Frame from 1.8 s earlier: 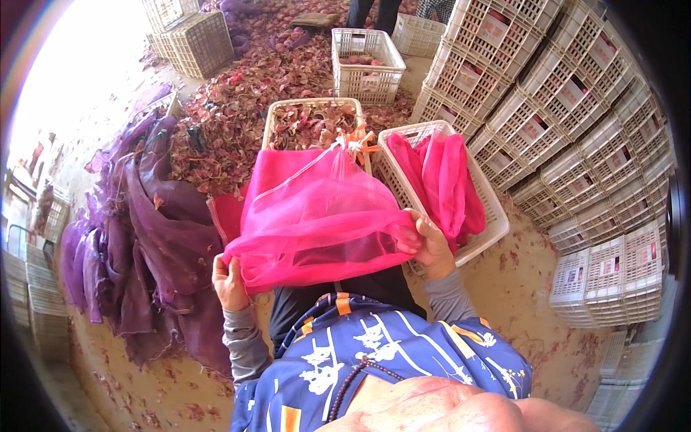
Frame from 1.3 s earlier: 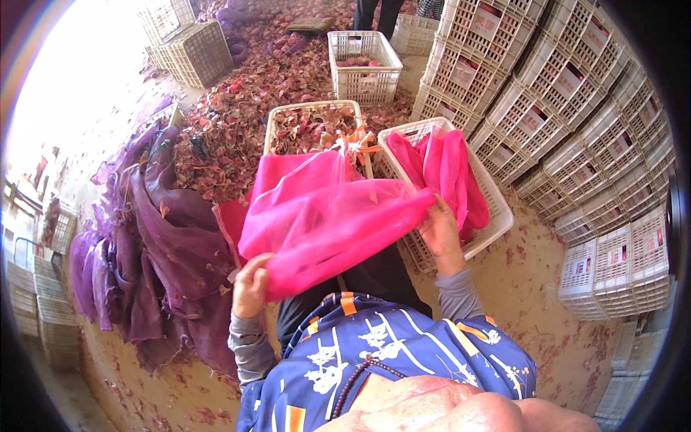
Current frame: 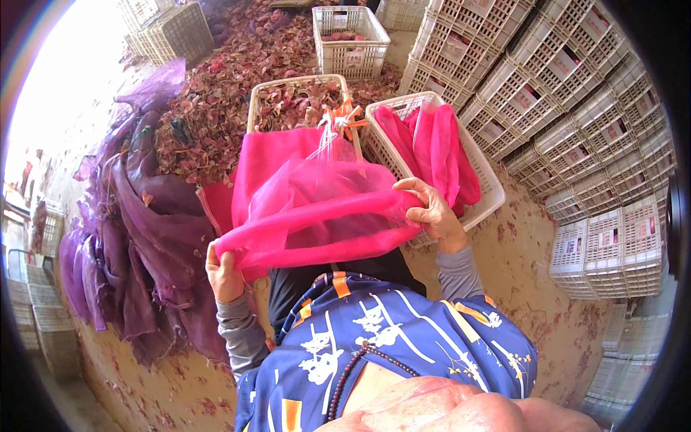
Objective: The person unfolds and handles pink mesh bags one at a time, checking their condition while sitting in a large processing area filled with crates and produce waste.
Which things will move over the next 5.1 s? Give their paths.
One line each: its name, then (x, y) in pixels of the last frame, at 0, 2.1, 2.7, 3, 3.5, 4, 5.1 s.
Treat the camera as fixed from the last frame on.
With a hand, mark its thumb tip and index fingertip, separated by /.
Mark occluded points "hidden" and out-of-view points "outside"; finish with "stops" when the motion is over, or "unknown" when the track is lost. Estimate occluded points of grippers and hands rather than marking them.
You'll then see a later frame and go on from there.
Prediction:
pink mesh bag: (321, 214) (334, 221) (314, 212) (332, 217) (314, 220) stops
left hand: (223, 252)/(226, 240) (264, 269)/(273, 266) (218, 247)/(213, 239) (268, 265)/(272, 267) (196, 260)/(220, 249) (222, 244)/(220, 232) (222, 250)/(215, 236)
right hand: (407, 208)/(398, 190) (437, 177)/(429, 168) (391, 218)/(391, 209) (433, 186)/(426, 185) (400, 211)/(396, 199) (404, 218)/(398, 221) (396, 219)/(391, 217)

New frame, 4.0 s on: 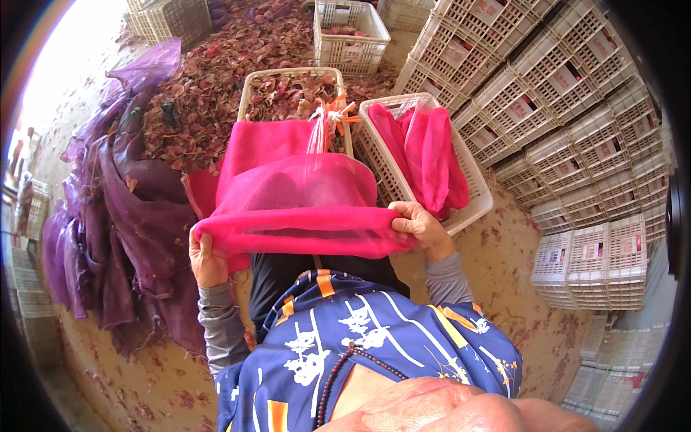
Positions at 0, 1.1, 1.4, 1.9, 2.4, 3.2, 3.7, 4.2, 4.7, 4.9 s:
pink mesh bag: (304, 211) (301, 215) (327, 217) (297, 210) (301, 224) (303, 219) (309, 224) (327, 216) (283, 230) (289, 201)
left hand: (205, 235)/(203, 222) (204, 241)/(198, 226) (262, 265)/(268, 261) (210, 241)/(205, 230) (178, 267)/(204, 244) (206, 247)/(201, 233) (203, 252)/(205, 241) (238, 249)/(235, 238) (168, 196)/(171, 195) (197, 143)/(205, 140)
right hand: (393, 219)/(386, 221) (384, 219)/(380, 217) (417, 177)/(411, 171) (387, 209)/(386, 201) (408, 209)/(393, 193) (399, 199)/(396, 193) (411, 213)/(401, 197) (428, 181)/(425, 172) (358, 254)/(350, 251) (366, 259)/(359, 233)

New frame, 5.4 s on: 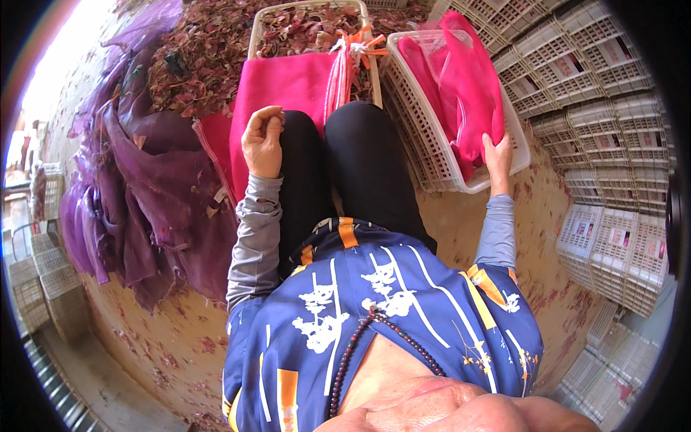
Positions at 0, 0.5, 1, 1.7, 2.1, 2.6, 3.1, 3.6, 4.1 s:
pink mesh bag: (292, 89) (292, 89) (281, 101) (275, 120) (336, 106) (366, 168) (423, 85) (348, 124) (318, 157)
left hand: (277, 116)/(280, 109) (277, 111)/(282, 105) (285, 121)/(285, 113) (293, 128)/(299, 118) (292, 138)/(295, 126) (336, 96)/(340, 87) (320, 13)/outside (234, 172)/(233, 152) (156, 219)/(153, 206)
right hand: (488, 133)/(498, 126) (347, 86)/(340, 82) (312, 117)/(310, 111) (342, 74)/(341, 67) (464, 37)/(450, 40) (476, 303)/(476, 278) (470, 302)/(468, 280) (493, 139)/(493, 135) (439, 181)/(432, 178)

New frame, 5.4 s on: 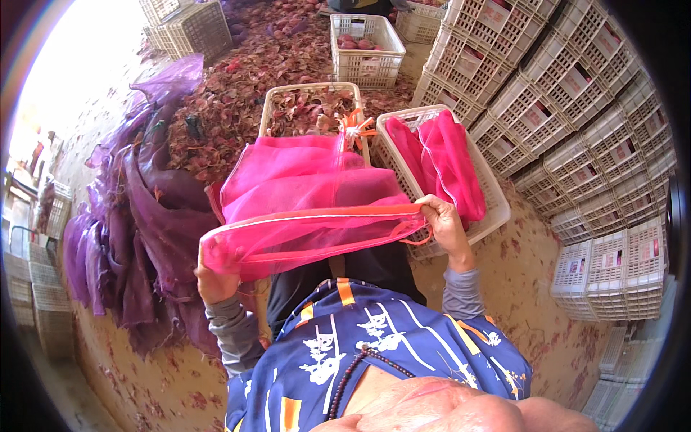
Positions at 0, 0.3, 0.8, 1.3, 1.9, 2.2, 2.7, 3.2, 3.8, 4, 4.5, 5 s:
pink mesh bag: (313, 211) (319, 211) (305, 214) (311, 212) (325, 220) (311, 211) (321, 217) (314, 208) (314, 211) (314, 204) (318, 217) (321, 212)
left hand: (207, 266)/(216, 239) (237, 253)/(239, 237) (204, 250)/(205, 240) (186, 261)/(202, 245) (254, 261)/(255, 269) (196, 253)/(207, 238) (254, 250)/(250, 263) (211, 237)/(207, 229) (201, 250)/(210, 231) (215, 232)/(215, 222) (188, 255)/(210, 248) (245, 247)/(250, 240)
right hand: (424, 203)/(418, 205) (437, 192)/(430, 191) (411, 216)/(408, 214) (421, 217)/(412, 209) (452, 184)/(444, 191) (420, 240)/(414, 228) (430, 190)/(431, 186) (418, 214)/(414, 204) (419, 220)/(408, 200) (410, 216)/(409, 203) (428, 204)/(416, 202) (430, 188)/(426, 187)

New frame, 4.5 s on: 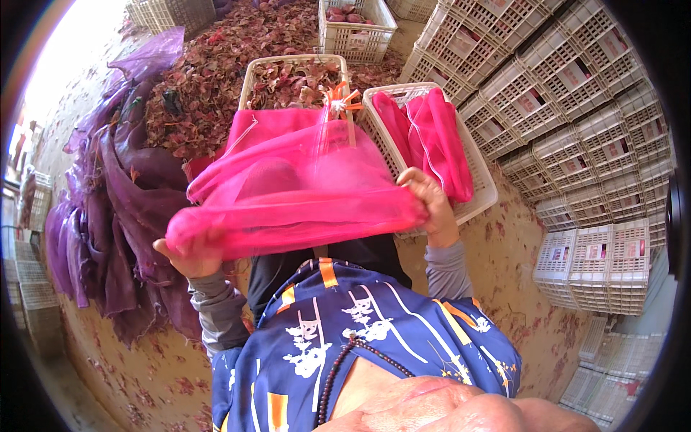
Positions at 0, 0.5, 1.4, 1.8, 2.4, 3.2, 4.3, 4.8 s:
pink mesh bag: (300, 197) (303, 190) (298, 191) (299, 196) (301, 192) (302, 190) (295, 192) (295, 181)
left hand: (164, 241)/(186, 233) (223, 229)/(228, 220) (208, 223)/(208, 218) (172, 242)/(190, 222) (230, 246)/(237, 251) (230, 247)/(238, 251) (181, 240)/(192, 218) (203, 226)/(200, 215)
right hand: (418, 185)/(405, 181) (420, 167)/(416, 166) (405, 179)/(404, 174) (412, 190)/(399, 180) (420, 160)/(416, 154) (422, 172)/(415, 163) (390, 192)/(386, 180) (398, 172)/(396, 167)

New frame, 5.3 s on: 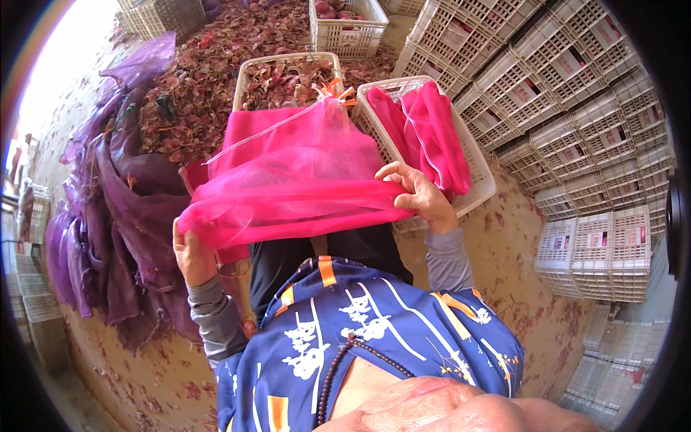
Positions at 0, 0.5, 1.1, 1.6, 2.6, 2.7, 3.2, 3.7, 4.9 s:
pink mesh bag: (297, 189) (312, 201) (300, 197) (308, 189) (313, 193) (308, 195) (299, 200) (292, 191) (286, 189)
left hand: (186, 236)/(190, 221) (240, 255)/(248, 253) (231, 251)/(234, 241) (196, 220)/(193, 205) (189, 216)/(188, 202) (188, 218)/(187, 205) (193, 242)/(210, 236) (228, 217)/(229, 206) (222, 214)/(222, 201)
right hand: (392, 198)/(382, 178) (430, 149)/(421, 145) (413, 154)/(410, 149) (375, 220)/(381, 228) (382, 241)/(373, 209) (379, 233)/(374, 207) (420, 184)/(402, 172) (404, 170)/(400, 163) (402, 159)/(399, 154)

